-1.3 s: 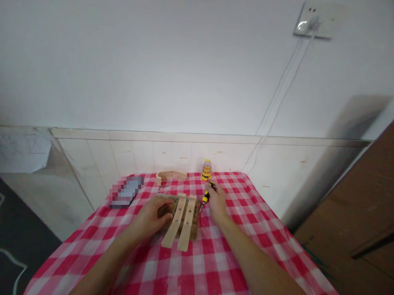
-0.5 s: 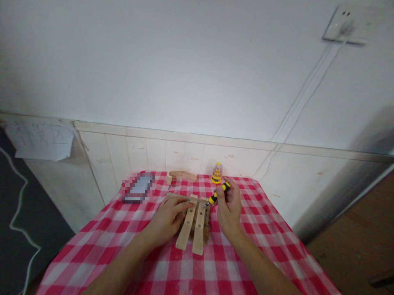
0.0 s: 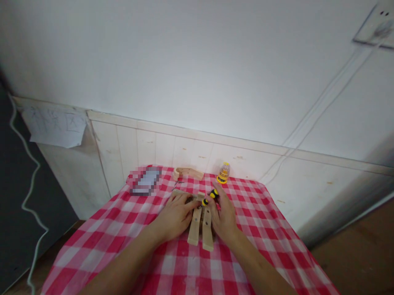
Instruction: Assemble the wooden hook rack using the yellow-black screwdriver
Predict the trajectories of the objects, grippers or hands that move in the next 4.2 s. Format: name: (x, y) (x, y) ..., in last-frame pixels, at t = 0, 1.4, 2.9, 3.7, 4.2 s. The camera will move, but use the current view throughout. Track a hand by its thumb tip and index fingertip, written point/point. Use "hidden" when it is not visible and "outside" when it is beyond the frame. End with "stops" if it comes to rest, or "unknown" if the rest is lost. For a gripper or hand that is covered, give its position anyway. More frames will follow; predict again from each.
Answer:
right hand: (209, 196)/(210, 181) (207, 200)/(207, 186) (206, 197)/(206, 185) (207, 202)/(208, 187) (205, 203)/(204, 190)

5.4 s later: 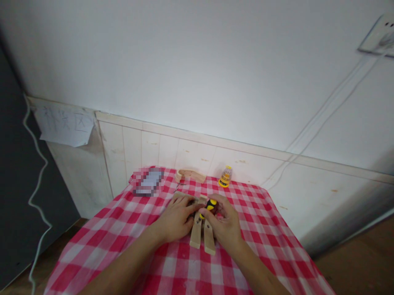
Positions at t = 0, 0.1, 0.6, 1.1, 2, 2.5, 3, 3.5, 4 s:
yellow-black screwdriver: (209, 207) (209, 207) (207, 209) (207, 209) (207, 208) (208, 206) (220, 200) (212, 201) (208, 198)
right hand: (202, 208)/(206, 197) (203, 207)/(204, 197) (208, 209)/(205, 194) (207, 207)/(207, 194) (206, 209)/(207, 195) (203, 207)/(207, 197) (218, 196)/(226, 189) (209, 200)/(214, 190) (210, 200)/(207, 186)

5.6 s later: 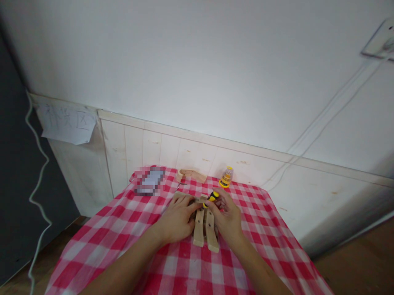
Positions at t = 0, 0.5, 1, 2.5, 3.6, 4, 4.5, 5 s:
yellow-black screwdriver: (211, 199) (210, 200) (211, 199) (231, 228) (251, 201) (254, 199) (255, 201) (218, 217)
cardboard base with two wooden hooks: (199, 222) (200, 222) (200, 222) (192, 225) (213, 205) (216, 208) (215, 208) (211, 210)
left hand: (193, 219)/(204, 209) (193, 219)/(205, 207) (192, 219)/(205, 207) (190, 219)/(194, 204) (208, 205)/(200, 188) (210, 207)/(202, 187) stops
right hand: (208, 199)/(211, 189) (207, 200)/(209, 189) (211, 199)/(212, 186) (228, 217)/(229, 217) (236, 194)/(235, 189) (237, 188)/(239, 195) (237, 190)/(237, 194) (228, 214)/(220, 198)

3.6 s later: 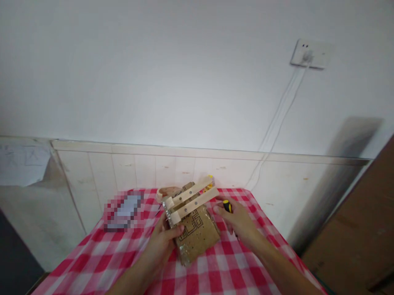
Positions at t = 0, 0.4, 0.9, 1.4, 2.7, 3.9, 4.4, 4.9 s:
yellow-black screwdriver: (228, 209) (229, 207) (230, 209) (197, 236) (237, 223) (230, 213) (213, 223) (213, 221)
cardboard base with two wooden hooks: (193, 222) (193, 226) (193, 227) (190, 229) (190, 229) (183, 224) (183, 227) (178, 221)
left hand: (185, 225)/(178, 206) (186, 227)/(180, 204) (186, 229)/(182, 204) (185, 226)/(182, 205) (182, 223)/(183, 206) (177, 216)/(180, 213) (176, 218)/(182, 217) (171, 214)/(179, 211)
right hand: (212, 205)/(213, 199) (211, 200)/(215, 205) (212, 202)/(214, 205) (207, 229)/(197, 213) (224, 212)/(224, 207) (221, 206)/(221, 199) (217, 223)/(212, 225) (217, 225)/(211, 224)

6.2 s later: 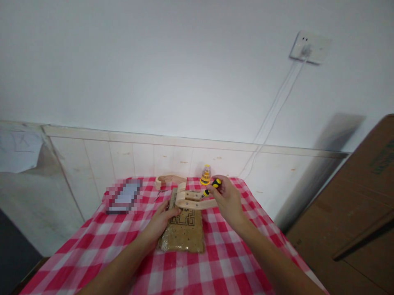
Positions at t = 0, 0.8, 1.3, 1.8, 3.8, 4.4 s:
yellow-black screwdriver: (212, 188) (207, 187) (197, 227) (215, 227) (204, 188) (203, 186)
right hand: (209, 183)/(212, 178) (209, 187)/(204, 176) (208, 200)/(196, 188) (217, 234)/(213, 224) (204, 186)/(201, 177) (203, 183)/(202, 175)

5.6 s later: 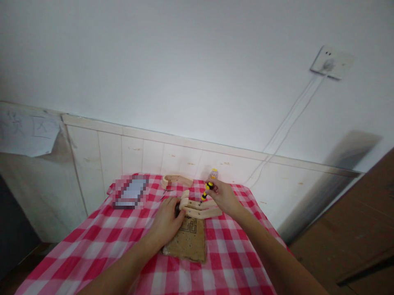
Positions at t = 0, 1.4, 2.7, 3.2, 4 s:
yellow-black screwdriver: (206, 191) (207, 186) (213, 217) (222, 197) (213, 200)
cardboard base with two wooden hooks: (189, 230) (187, 230) (186, 219) (192, 232) (193, 234)
left hand: (183, 207)/(184, 205) (182, 206)/(183, 204) (184, 198)/(183, 202) (189, 209)/(189, 210) (188, 211)/(187, 209)
right hand: (206, 190)/(203, 185) (208, 180)/(211, 180) (206, 196)/(205, 200) (223, 187)/(228, 187) (207, 193)/(216, 195)

